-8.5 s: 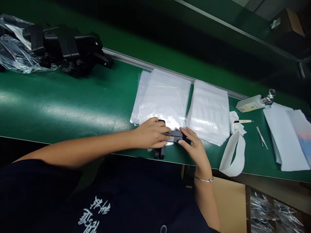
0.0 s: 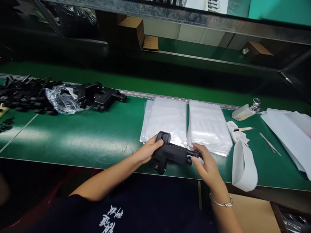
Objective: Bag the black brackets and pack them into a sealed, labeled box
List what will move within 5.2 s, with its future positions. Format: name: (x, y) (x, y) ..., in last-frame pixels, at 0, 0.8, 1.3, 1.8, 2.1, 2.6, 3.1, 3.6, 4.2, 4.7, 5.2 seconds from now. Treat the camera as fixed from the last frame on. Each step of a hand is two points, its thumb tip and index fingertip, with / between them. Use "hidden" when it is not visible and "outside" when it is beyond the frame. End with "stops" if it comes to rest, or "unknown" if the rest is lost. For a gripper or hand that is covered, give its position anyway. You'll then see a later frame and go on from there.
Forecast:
black plastic bracket: (172, 153) (175, 157) (177, 156) (176, 152) (175, 153) (175, 152) (176, 155) (174, 154) (180, 152) (177, 149) (173, 145)
left hand: (165, 141)/(166, 138) (166, 165)/(171, 147) (167, 163)/(163, 141) (164, 147)/(162, 136) (163, 144)/(162, 137) (167, 148)/(165, 135) (167, 151)/(166, 136) (163, 143)/(162, 138) (167, 138)/(168, 136) (167, 136)/(169, 133) (162, 134)/(164, 130)
right hand: (192, 157)/(190, 146) (193, 162)/(194, 149) (198, 151)/(190, 154) (195, 156)/(192, 151) (195, 155)/(191, 151) (198, 157)/(196, 150) (199, 162)/(199, 154) (196, 159)/(192, 155) (197, 155)/(193, 151) (199, 151)/(195, 150) (198, 148)/(188, 145)

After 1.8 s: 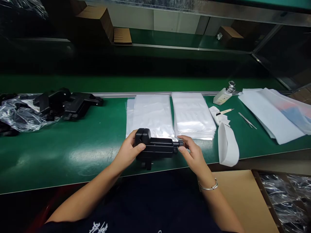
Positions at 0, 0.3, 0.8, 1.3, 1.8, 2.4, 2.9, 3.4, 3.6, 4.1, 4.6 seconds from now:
black plastic bracket: (156, 147) (156, 148) (156, 147) (158, 150) (155, 149) (162, 145) (160, 143) (155, 140) (143, 129) (159, 137) (166, 147)
left hand: (145, 144)/(145, 133) (145, 142)/(146, 134) (148, 145)/(148, 132) (148, 148)/(149, 133) (144, 141)/(146, 135) (149, 134)/(152, 132) (147, 132)/(151, 129) (142, 132)/(146, 127) (128, 120)/(138, 124) (145, 129)/(152, 121) (162, 132)/(165, 126)
right hand: (180, 146)/(177, 141) (180, 145)/(176, 142) (183, 146)/(181, 140) (184, 151)/(183, 143) (181, 148)/(177, 146) (182, 145)/(179, 142) (183, 141)/(181, 140) (182, 138)/(174, 137) (161, 159)/(155, 148) (176, 139)/(174, 132) (177, 140)/(169, 142)

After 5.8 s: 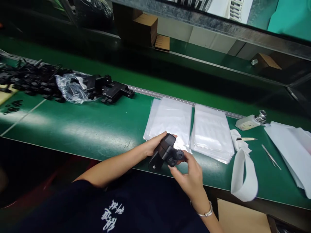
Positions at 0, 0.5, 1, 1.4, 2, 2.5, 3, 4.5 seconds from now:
black plastic bracket: (166, 153) (172, 149) (173, 145) (174, 143) (174, 143) (174, 143) (170, 141) (170, 147)
white label backing strip: (244, 176) (240, 174) (229, 169) (235, 171) (215, 186) (212, 164) (255, 162) (255, 162)
small sticker label: hidden hidden (252, 149) (216, 157) (221, 162) (244, 164) (274, 158) (172, 149)
left hand: (167, 131)/(176, 137) (173, 128)/(175, 132) (181, 134)/(178, 130) (219, 157)/(214, 159) (219, 164)/(218, 164) (222, 143)/(218, 133) (168, 129)/(170, 122) (166, 152)/(172, 148)
right hand: (174, 163)/(179, 152) (245, 166)/(245, 156) (251, 158)/(253, 155) (222, 163)/(219, 161) (225, 166)/(223, 167) (221, 174)/(240, 165) (279, 169)/(272, 165) (177, 148)/(177, 153)

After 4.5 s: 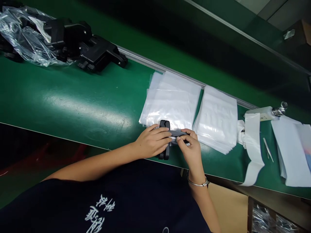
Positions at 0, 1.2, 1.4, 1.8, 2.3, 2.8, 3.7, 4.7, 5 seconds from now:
black plastic bracket: (171, 137) (191, 145) (203, 151) (210, 154) (220, 158) (223, 159) (228, 160) (224, 160) (218, 160)
clear plastic bag: (170, 113) (170, 113) (170, 113) (172, 123) (168, 127) (158, 134) (157, 128) stops
small sticker label: (173, 139) (190, 151) (204, 145) (206, 154) (215, 159) (217, 158) (223, 162) (225, 150) (220, 151)
left hand: (166, 142)/(173, 138) (162, 127)/(168, 120) (169, 143)/(175, 132) (178, 130)/(180, 124) (170, 152)/(174, 149) (147, 155)/(155, 156) (140, 145)/(150, 145) (153, 131)/(158, 125) (148, 131)/(159, 126)
right hand: (179, 138)/(178, 143) (197, 158)/(212, 153) (211, 156)/(228, 147) (211, 165)/(234, 163) (217, 170)/(244, 176) (218, 167)/(252, 176) (224, 170)/(269, 185) (233, 164)/(251, 158) (231, 162)/(242, 155)

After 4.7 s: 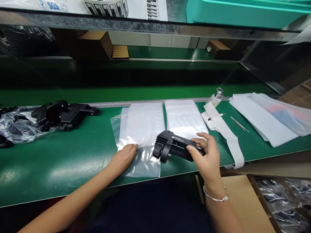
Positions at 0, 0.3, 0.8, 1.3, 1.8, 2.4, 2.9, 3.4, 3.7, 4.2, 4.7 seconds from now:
black plastic bracket: (175, 146) (174, 149) (173, 148) (174, 150) (168, 150) (170, 152) (171, 153) (187, 157) (195, 159) (168, 158) (157, 147)
clear plastic bag: (140, 150) (140, 152) (139, 153) (139, 153) (135, 153) (141, 153) (141, 154) (144, 156) (143, 158) (139, 161) (139, 150)
small sticker label: (178, 138) (178, 141) (177, 141) (174, 146) (170, 151) (173, 145) (174, 145) hidden hidden hidden (160, 144)
left hand: (133, 153)/(137, 147) (129, 155)/(138, 147) (130, 151)/(133, 151) (134, 148)/(132, 150) (127, 138)/(126, 140) (141, 148)/(140, 151) (141, 146)/(141, 150) (142, 144)/(142, 147) (146, 148)/(143, 150) (144, 154)/(146, 156) (138, 154)/(139, 157)
right hand: (188, 146)/(197, 135) (187, 146)/(194, 137) (187, 147)/(195, 137) (186, 146)/(193, 137) (180, 158)/(190, 147) (183, 152)/(193, 140) (184, 152)/(193, 140) unknown

